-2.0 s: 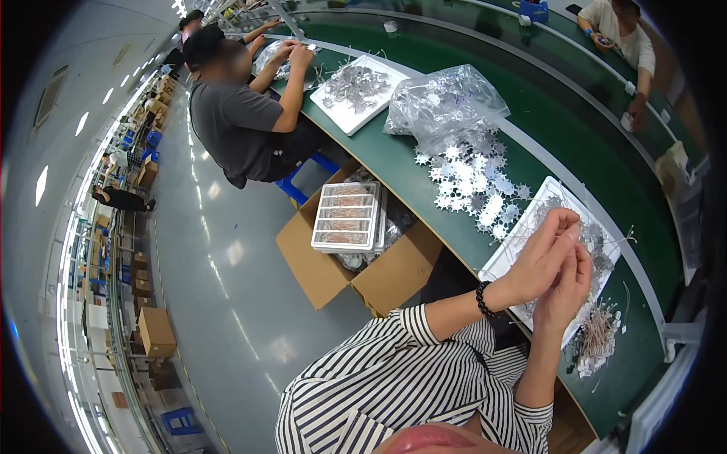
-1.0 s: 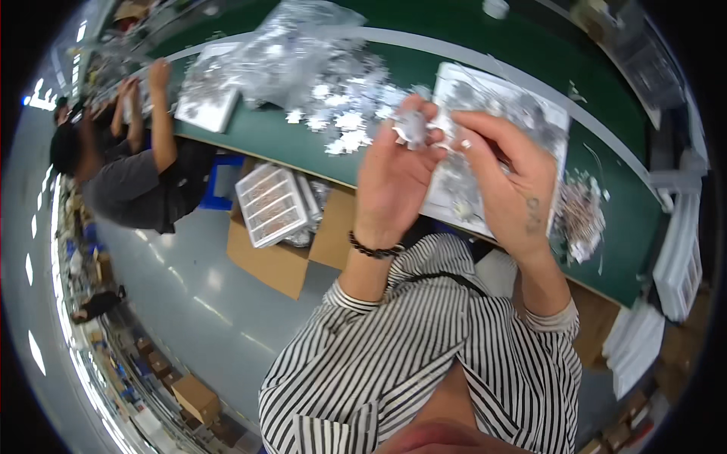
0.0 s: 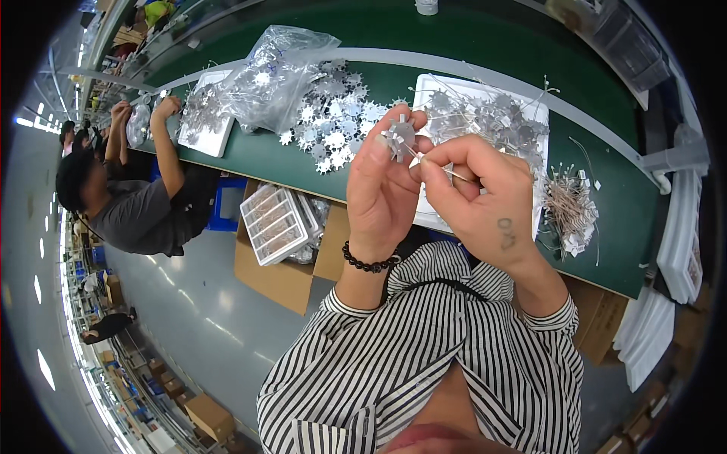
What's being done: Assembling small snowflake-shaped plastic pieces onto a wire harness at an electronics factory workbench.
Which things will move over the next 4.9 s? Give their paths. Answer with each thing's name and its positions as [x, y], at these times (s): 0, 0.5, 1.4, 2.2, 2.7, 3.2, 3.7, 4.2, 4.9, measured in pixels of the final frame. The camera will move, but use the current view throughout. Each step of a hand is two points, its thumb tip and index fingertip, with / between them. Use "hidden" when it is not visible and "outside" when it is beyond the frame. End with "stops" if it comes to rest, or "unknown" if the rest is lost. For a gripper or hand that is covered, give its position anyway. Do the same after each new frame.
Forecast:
silver snowflake-shaped piece: [399, 137] [399, 139] [475, 162] hidden hidden hidden hidden hidden hidden
thin wire with white connector: [443, 170] [441, 165] [491, 178] hidden hidden hidden hidden hidden hidden
silver snowflake-shaped piece: hidden hidden hidden hidden hidden hidden [394, 111] [430, 145] [478, 187]
thin wire with white connector: hidden hidden hidden hidden hidden [579, 207] [512, 160] [457, 147] [486, 197]
left hand: [379, 143]/[398, 106] [374, 151]/[396, 116] [461, 148]/[467, 140] [400, 109]/[382, 102] [367, 120]/[352, 104] [381, 125]/[375, 110] [416, 119]/[387, 93] [449, 158]/[427, 120] [463, 182]/[472, 157]
right hand: [436, 168]/[436, 165] [432, 174]/[433, 173] [470, 181]/[468, 149] [595, 160]/[599, 148] [613, 146]/[610, 136] [606, 190]/[602, 174] [526, 174]/[523, 159] [473, 167]/[470, 153] [475, 212]/[482, 164]

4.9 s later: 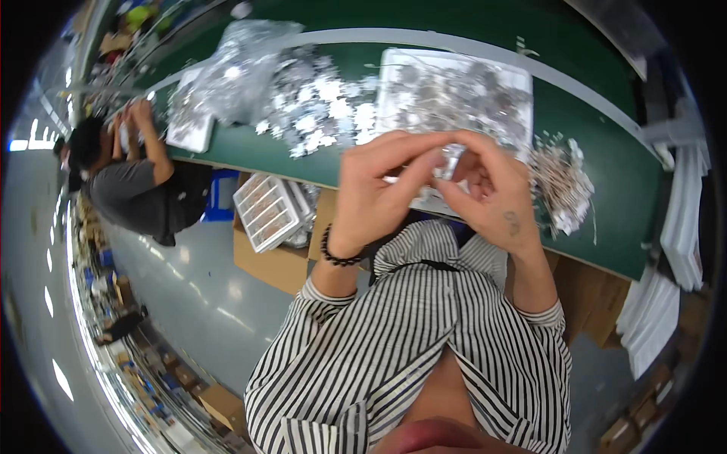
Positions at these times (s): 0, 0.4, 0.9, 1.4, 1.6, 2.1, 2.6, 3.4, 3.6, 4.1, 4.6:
silver snowflake-shaped piece: hidden hidden hidden hidden hidden [374, 78] [396, 102] [386, 136] [415, 136] hidden hidden
thin wire with white connector: hidden hidden hidden [599, 146] [597, 135] [576, 133] [423, 124] [405, 133] [438, 151] hidden hidden
left hand: [429, 158]/[438, 130] [433, 84]/[430, 68] [310, 119]/[304, 106] [329, 113]/[320, 104] [345, 98]/[332, 85] [369, 84]/[368, 63] [393, 122]/[394, 77] [380, 153]/[401, 106] [395, 156]/[414, 114] [399, 113]/[395, 91] [390, 85]/[378, 68]
right hand: [448, 189]/[452, 137] [537, 154]/[557, 126] [572, 159]/[571, 150] [607, 171]/[603, 162] [603, 162]/[600, 151] [579, 163]/[577, 147] [447, 149]/[439, 134] [438, 154]/[418, 136] [432, 168]/[420, 122] [463, 161]/[470, 126] [578, 171]/[586, 155]

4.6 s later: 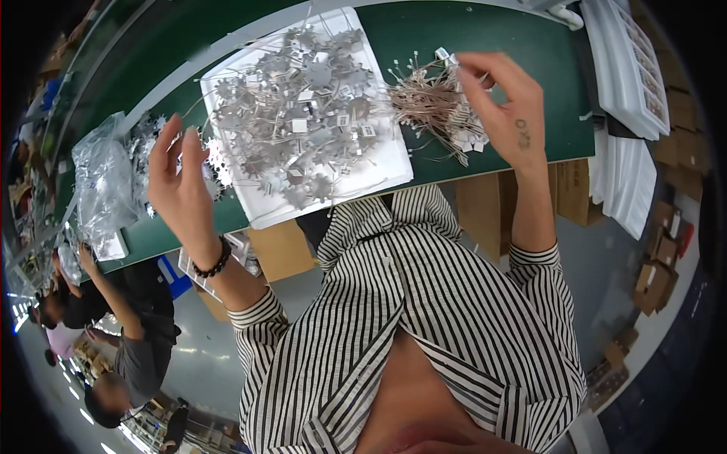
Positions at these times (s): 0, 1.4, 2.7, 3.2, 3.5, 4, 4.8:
silver snowflake-shaped piece: hidden [182, 144] [352, 121] hidden hidden hidden [379, 93]
left hand: [201, 131]/[188, 118] [184, 152]/[173, 145] [356, 131]/[347, 121] [419, 149]/[416, 135] [416, 148]/[414, 137] [381, 122]/[383, 89] [379, 103]/[377, 85]
right hand: [452, 85]/[452, 62] [377, 39]/[362, 28] [461, 109]/[463, 103] [488, 122]/[487, 118] [496, 107]/[497, 105] [471, 108]/[470, 102] [414, 115]/[414, 111]

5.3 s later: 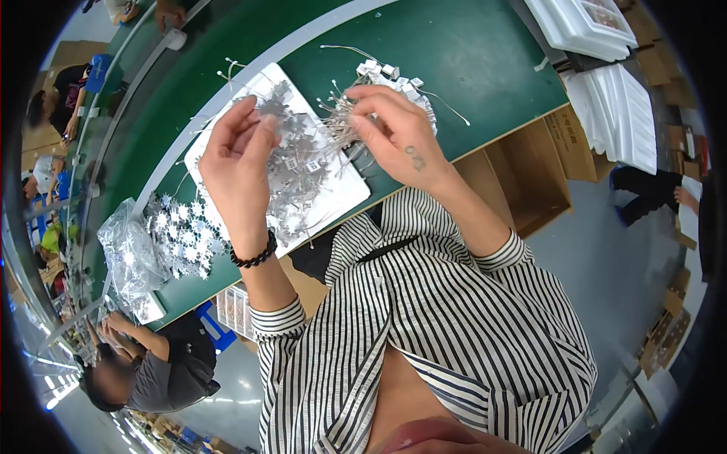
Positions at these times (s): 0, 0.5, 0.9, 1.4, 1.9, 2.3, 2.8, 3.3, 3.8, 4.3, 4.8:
silver snowflake-shaped piece: [270, 111] [341, 147] [311, 154] [271, 165] [259, 169] [251, 184] [253, 193] [255, 202] hidden hidden hidden
thin wire with white connector: hidden [391, 87] [357, 85] [285, 162] [274, 175] [267, 195] [255, 201] [268, 202] hidden hidden hidden
left hand: [269, 127]/[254, 110] [323, 154]/[311, 119] [307, 165]/[287, 133] [277, 177]/[254, 158] [265, 185]/[235, 178] [263, 193]/[232, 202] [264, 204]/[238, 215] [268, 219]/[249, 203] [238, 200]/[237, 199] [163, 209]/[160, 206] [175, 207]/[176, 205]
right hand: [349, 128]/[349, 126] [425, 75]/[419, 79] [375, 95]/[373, 102] [298, 173]/[303, 181] [279, 172]/[277, 190] [275, 176]/[274, 199] [258, 191]/[256, 211] [272, 217]/[260, 199] [267, 191]/[256, 186] [248, 184]/[239, 168] [300, 118]/[298, 91]

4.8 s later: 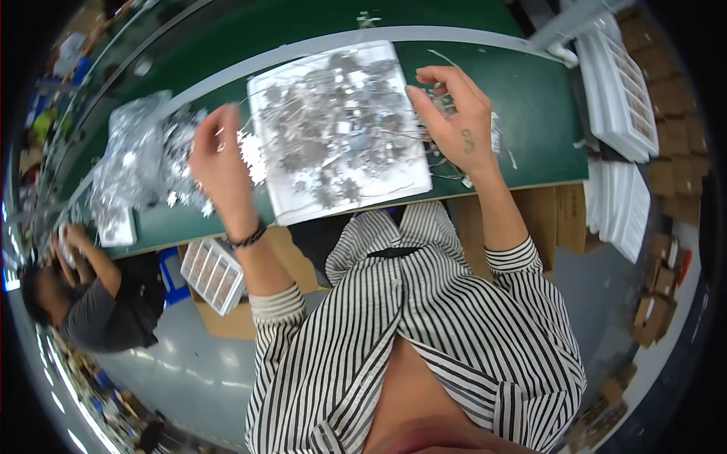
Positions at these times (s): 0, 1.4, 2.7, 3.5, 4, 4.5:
silver snowflake-shaped piece: hidden [231, 168] [269, 167] [290, 176] [314, 142] [278, 131]
thin wire with white connector: hidden hidden [284, 142] [277, 170] [323, 127] [314, 138]
left hand: [236, 115]/[231, 116] [243, 164]/[226, 158] [238, 150]/[268, 116] [255, 160]/[294, 128] [295, 148]/[315, 121] [283, 145]/[271, 128]
right hand: [412, 97]/[421, 74] [518, 77]/[514, 68] [294, 152]/[289, 136] [301, 182]/[294, 163] [328, 147]/[330, 133] [336, 151]/[341, 154]

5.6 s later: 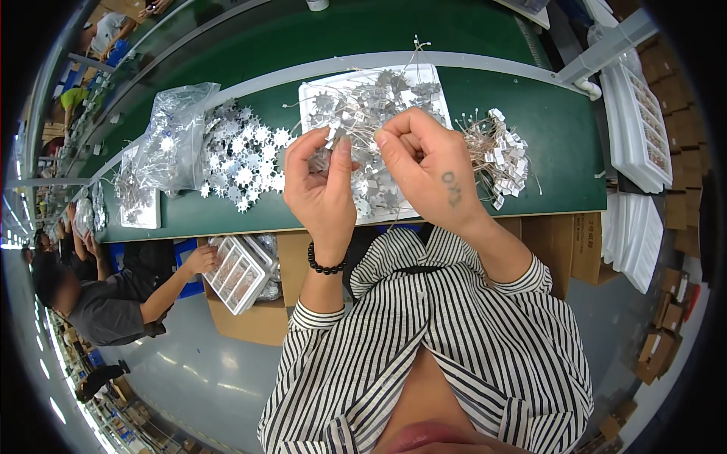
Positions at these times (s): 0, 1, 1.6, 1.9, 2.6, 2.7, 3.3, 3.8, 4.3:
silver snowflake-shaped piece: [334, 136] [375, 157] hidden hidden hidden hidden hidden hidden hidden
thin wire with white connector: [363, 136] [386, 165] hidden hidden hidden hidden hidden hidden hidden
silver snowflake-shaped piece: hidden hidden hidden [286, 137] [270, 174] [271, 176] [305, 152] [325, 151] [311, 165]
thin wire with white connector: hidden hidden hidden hidden hidden hidden [496, 92] [458, 71] [470, 67]
left hand: [346, 147]/[330, 135] [357, 155]/[362, 146] [303, 112]/[299, 104] [269, 144]/[276, 127] [255, 171]/[265, 149] [256, 175]/[265, 154] [306, 165]/[300, 145] [319, 162]/[314, 145] [311, 175]/[305, 160]
right hand: [382, 143]/[385, 148] [373, 175]/[365, 142] [394, 136]/[407, 87] [524, 124]/[532, 107] [495, 142]/[488, 131] [492, 145]/[483, 132] [502, 111]/[500, 105] [469, 81]/[465, 82] [464, 76]/[467, 85]

